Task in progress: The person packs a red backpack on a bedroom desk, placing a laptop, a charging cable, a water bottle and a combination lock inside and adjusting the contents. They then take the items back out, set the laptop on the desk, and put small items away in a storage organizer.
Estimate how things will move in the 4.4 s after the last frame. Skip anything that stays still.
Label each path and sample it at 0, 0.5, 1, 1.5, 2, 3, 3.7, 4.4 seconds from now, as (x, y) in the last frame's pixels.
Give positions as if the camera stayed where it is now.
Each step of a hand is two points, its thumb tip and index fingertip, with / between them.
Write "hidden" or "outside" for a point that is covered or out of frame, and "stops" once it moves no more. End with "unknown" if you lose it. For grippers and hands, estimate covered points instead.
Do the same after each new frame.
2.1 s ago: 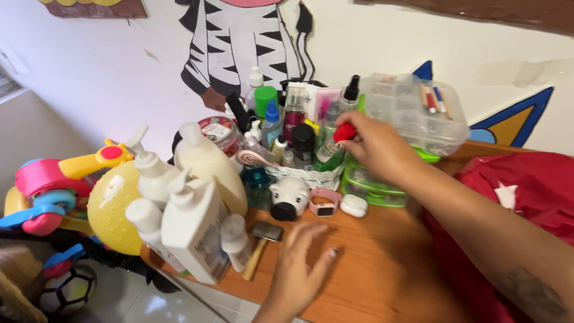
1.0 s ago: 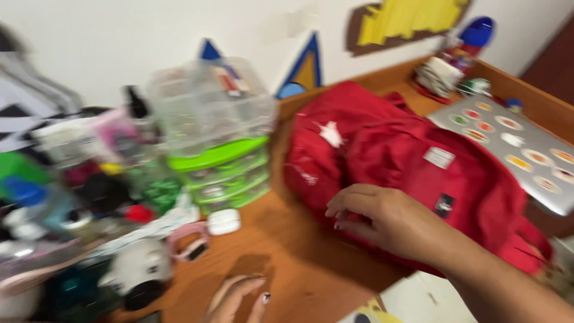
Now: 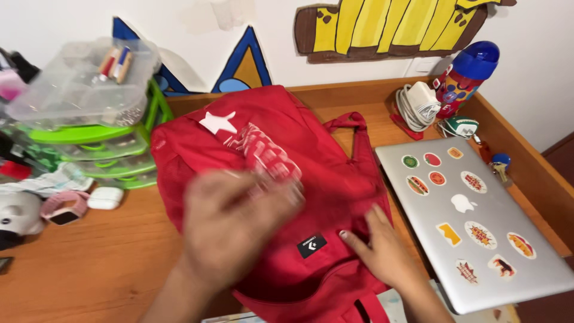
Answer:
red backpack: (283, 193) (268, 188) (271, 179) (277, 178) (283, 174) (262, 183) (254, 198) (254, 207)
left hand: (272, 212)/(282, 197) (290, 256)/(306, 248) (229, 255)/(233, 233) (222, 231)/(231, 226) (211, 229)/(225, 222) (222, 239)/(227, 215) (307, 286)/(281, 280) (349, 265)/(327, 265)
right hand: (346, 235)/(362, 204) (345, 208)/(338, 186) (263, 280)/(251, 241) (228, 269)/(217, 255) (208, 258)/(215, 242) (342, 269)/(352, 283) (390, 202)/(391, 219) (373, 189)/(373, 211)

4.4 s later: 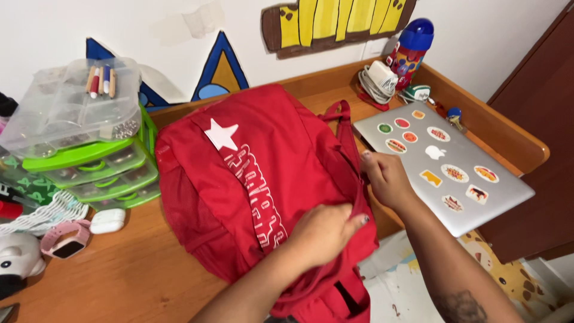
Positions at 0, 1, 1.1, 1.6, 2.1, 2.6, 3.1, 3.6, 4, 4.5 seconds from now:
red backpack: (265, 193) (269, 192) (271, 193) (274, 190) (271, 189) (272, 193) (274, 200) (270, 200) (273, 192) (265, 165)
left hand: (363, 219)/(343, 227) (273, 189)/(252, 161) (271, 190)/(251, 165) (266, 161)/(244, 136) (264, 162)/(242, 137) (235, 188)/(208, 165) (240, 189)/(214, 166) (234, 194)/(227, 165) (254, 281)/(253, 226) (220, 188)/(244, 193)
right hand: (366, 153)/(368, 174) (284, 191)/(278, 157) (285, 190)/(278, 156) (286, 187)/(283, 158) (254, 144)/(252, 123) (251, 145)/(250, 123) (311, 172)/(290, 167) (337, 218)/(320, 197) (349, 194)/(341, 169) (283, 185)/(271, 128)

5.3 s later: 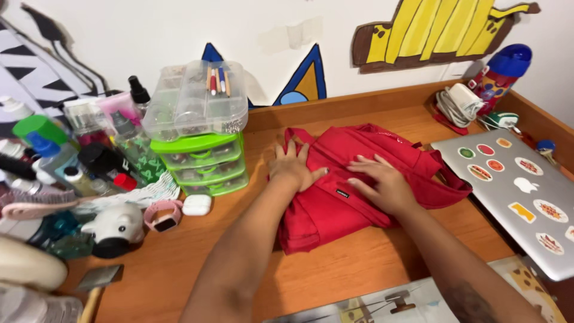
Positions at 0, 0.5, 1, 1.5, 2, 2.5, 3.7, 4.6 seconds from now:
red backpack: (359, 184) (361, 188) (365, 179) (223, 295) hidden hidden hidden hidden
left hand: (332, 170)/(309, 137) (332, 173)/(305, 147) (317, 173)/(288, 148) outside unknown
right hand: (352, 186)/(350, 170) (399, 208)/(410, 197) (383, 187)/(380, 169) (315, 205)/(284, 177) outside unknown

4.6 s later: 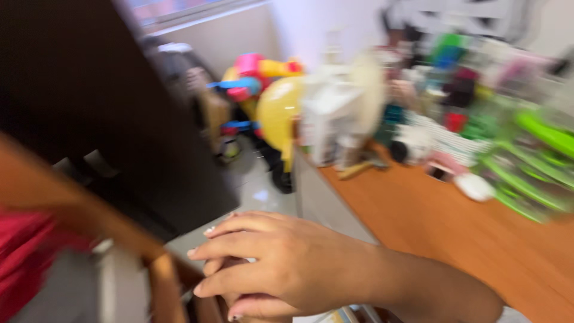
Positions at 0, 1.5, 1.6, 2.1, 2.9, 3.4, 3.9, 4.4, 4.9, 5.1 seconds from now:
left hand: (279, 250)/(254, 224) outside outside outside outside outside outside outside/(563, 219) outside outside/(571, 221)

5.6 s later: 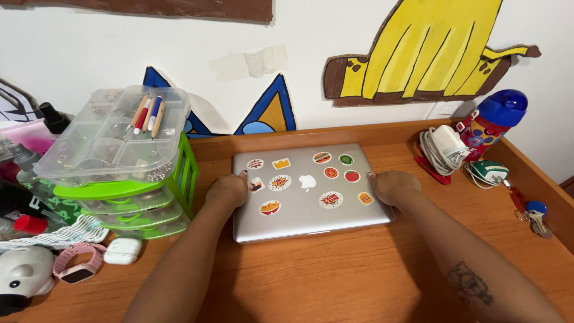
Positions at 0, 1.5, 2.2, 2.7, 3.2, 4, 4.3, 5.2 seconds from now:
blue and white marker: (154, 112) (154, 112) (154, 112) (154, 112) (154, 112) (154, 112) (154, 112) (170, 103)
short wooden pencil: (159, 119) (159, 119) (159, 119) (159, 119) (159, 119) (164, 120) (170, 156) (182, 234)
left hand: (243, 171)/(236, 183) (310, 255)/(297, 215) outside/(295, 293) outside/(154, 310) outside/(107, 308) (148, 319)/(153, 291) (165, 275)/(179, 249) (163, 218)/(171, 223)
right hand: (370, 172)/(383, 191) (377, 236)/(380, 207) (382, 265)/(370, 230) outside/(285, 316) (141, 158)/(124, 146) (167, 132)/(153, 136) (179, 162)/(168, 159) (184, 119)/(170, 118)

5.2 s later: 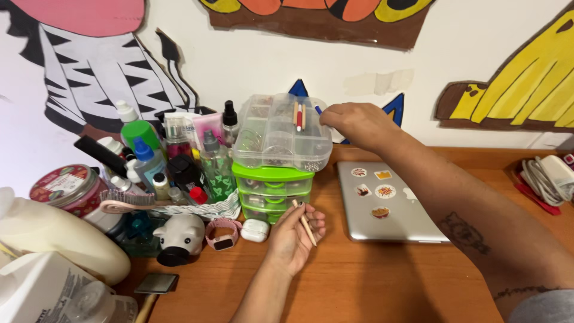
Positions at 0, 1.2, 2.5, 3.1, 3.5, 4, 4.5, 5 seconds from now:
blue and white marker: (320, 112) (302, 226) (313, 245) (303, 227) (308, 236) (299, 225) (300, 228) (313, 240)
red and white marker: (300, 118) (300, 118) (300, 118) (325, 114) (304, 194) (306, 219) (309, 219) (319, 222)
short wooden pencil: (305, 223) (309, 231) hidden (311, 229) (316, 237) (307, 230) (307, 231) (319, 242)
short wooden pencil: (304, 117) (304, 117) (313, 207) (311, 223) (310, 226) (309, 229) (310, 230) hidden
short wooden pencil: (295, 113) (295, 113) (295, 113) (295, 113) (295, 113) (295, 113) (304, 119) (321, 224)
left hand: (300, 206)/(308, 211) (300, 204)/(306, 206) (302, 206)/(317, 205) (302, 204)/(308, 205) (295, 198)/(314, 194) (298, 203)/(304, 205) (297, 205)/(306, 205) (308, 208)/(321, 211)
right hand: (338, 126)/(325, 124) (335, 125)/(311, 122) (330, 236)/(318, 228) (343, 131)/(320, 123) (324, 228)/(303, 216) (323, 123)/(300, 118) (312, 120)/(308, 118) (338, 242)/(327, 235)

